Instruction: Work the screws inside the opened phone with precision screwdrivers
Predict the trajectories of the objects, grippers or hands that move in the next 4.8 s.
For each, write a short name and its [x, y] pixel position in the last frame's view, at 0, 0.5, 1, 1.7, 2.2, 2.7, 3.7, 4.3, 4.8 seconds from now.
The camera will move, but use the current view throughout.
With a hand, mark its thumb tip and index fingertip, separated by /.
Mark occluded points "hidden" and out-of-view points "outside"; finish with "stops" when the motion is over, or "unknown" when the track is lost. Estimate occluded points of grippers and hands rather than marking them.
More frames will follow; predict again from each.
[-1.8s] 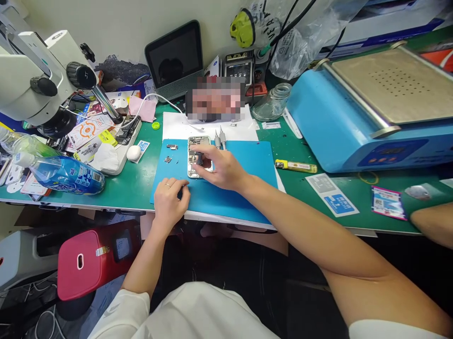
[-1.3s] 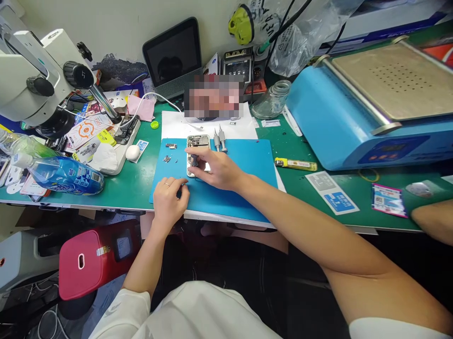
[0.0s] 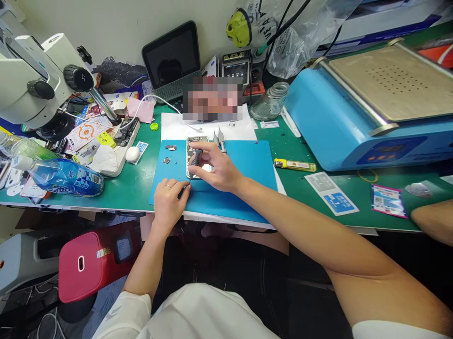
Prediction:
dark gray precision screwdriver: [195, 157] [195, 158] [195, 159] [199, 155] [205, 154] [237, 171] [245, 169] [239, 172] [227, 172]
left hand: [189, 185]/[190, 186] [190, 185]/[189, 187] [191, 185]/[190, 186] [188, 185]/[188, 188] [178, 182]/[181, 188] [173, 186]/[172, 196] [170, 187]/[171, 197] [195, 192]/[195, 195] [199, 187]/[200, 190]
right hand: [189, 170]/[188, 148] [188, 171]/[188, 148] [189, 171]/[188, 148] [191, 165]/[194, 142] [196, 160]/[203, 145] [231, 168]/[239, 152] [240, 164]/[247, 153] [232, 168]/[244, 151] [229, 166]/[241, 154]

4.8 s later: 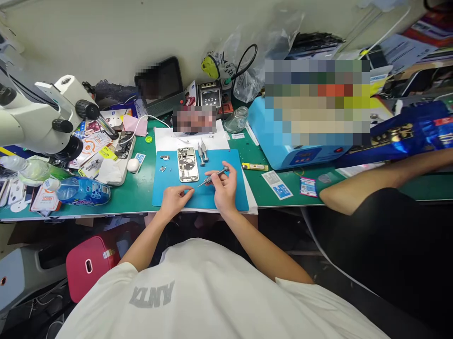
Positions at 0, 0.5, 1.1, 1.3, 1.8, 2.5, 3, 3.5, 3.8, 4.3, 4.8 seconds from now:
dark gray precision screwdriver: [212, 176] [210, 177] [210, 177] [211, 176] [210, 177] [213, 177] [200, 162] [199, 165] [199, 166] [193, 169] [191, 172]
left hand: [193, 189]/[193, 190] [195, 191]/[195, 191] [196, 190]/[196, 191] [196, 190]/[196, 191] [196, 191]/[197, 192] [195, 191]/[192, 187] [192, 192]/[190, 179] stops
right hand: [214, 172]/[222, 162] [208, 175]/[217, 164] [208, 175]/[217, 165] [208, 175]/[218, 164] [208, 175]/[217, 165] [212, 174]/[220, 163] [196, 167]/[201, 150] [194, 170]/[197, 155] [193, 170]/[196, 155] [195, 171]/[190, 158] [193, 172]/[184, 165]

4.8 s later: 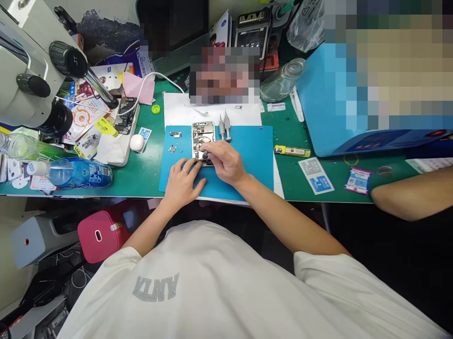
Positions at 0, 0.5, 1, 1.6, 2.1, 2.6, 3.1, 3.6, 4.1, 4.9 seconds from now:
dark gray precision screwdriver: [207, 155] [207, 153] [217, 146] [225, 150] [224, 148] [226, 149] stops
left hand: [205, 178]/[203, 162] [205, 178]/[203, 161] [203, 174]/[202, 161] [210, 168]/[207, 166] stops
right hand: [210, 156]/[199, 146] [208, 155]/[202, 144] [223, 144]/[225, 127] [230, 146]/[231, 131] [221, 153]/[231, 131] [222, 152]/[234, 130] stops

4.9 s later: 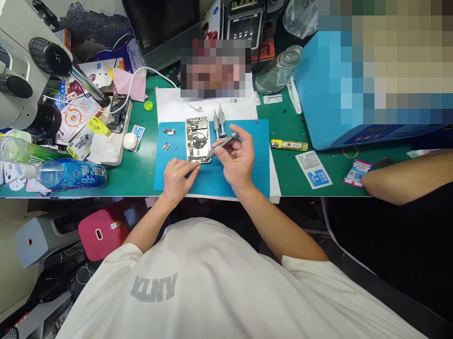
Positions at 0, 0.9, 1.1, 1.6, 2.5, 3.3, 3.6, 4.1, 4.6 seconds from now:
dark gray precision screwdriver: [221, 146] [221, 147] [221, 147] [220, 147] [221, 147] [221, 146] [221, 146] [223, 145] [202, 130]
left hand: [200, 166]/[200, 166] [202, 166]/[201, 167] [201, 166]/[201, 167] [202, 166]/[201, 165] [203, 166]/[201, 166] [202, 166]/[200, 166] [202, 166]/[200, 167] [198, 170]/[195, 162] [192, 175]/[193, 167]
right hand: [214, 149]/[229, 128] [214, 150]/[228, 130] [215, 149]/[228, 130] [215, 149]/[227, 131] [215, 149]/[228, 130] [214, 149]/[228, 130] [213, 150]/[227, 131] [218, 146]/[231, 127] [198, 138]/[204, 110]

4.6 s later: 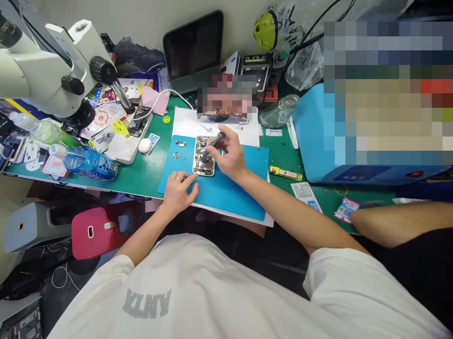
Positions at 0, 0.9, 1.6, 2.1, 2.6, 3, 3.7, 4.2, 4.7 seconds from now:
dark gray precision screwdriver: [212, 144] [216, 152] [213, 154] [212, 155] [211, 153] [210, 155] stops
right hand: [208, 150]/[217, 128] [208, 158]/[213, 144] [205, 160]/[206, 151] [206, 161]/[206, 150] [206, 161]/[212, 147] [205, 162]/[212, 148] [208, 162]/[208, 151] stops

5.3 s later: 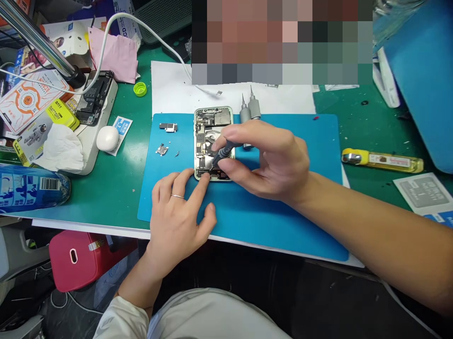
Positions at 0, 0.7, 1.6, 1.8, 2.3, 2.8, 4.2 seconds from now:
right hand: [217, 163]/[220, 142] [217, 162]/[221, 140] [219, 158]/[210, 145] [215, 168]/[208, 148] [213, 164]/[209, 151] [218, 163]/[216, 147] [223, 160]/[220, 147]

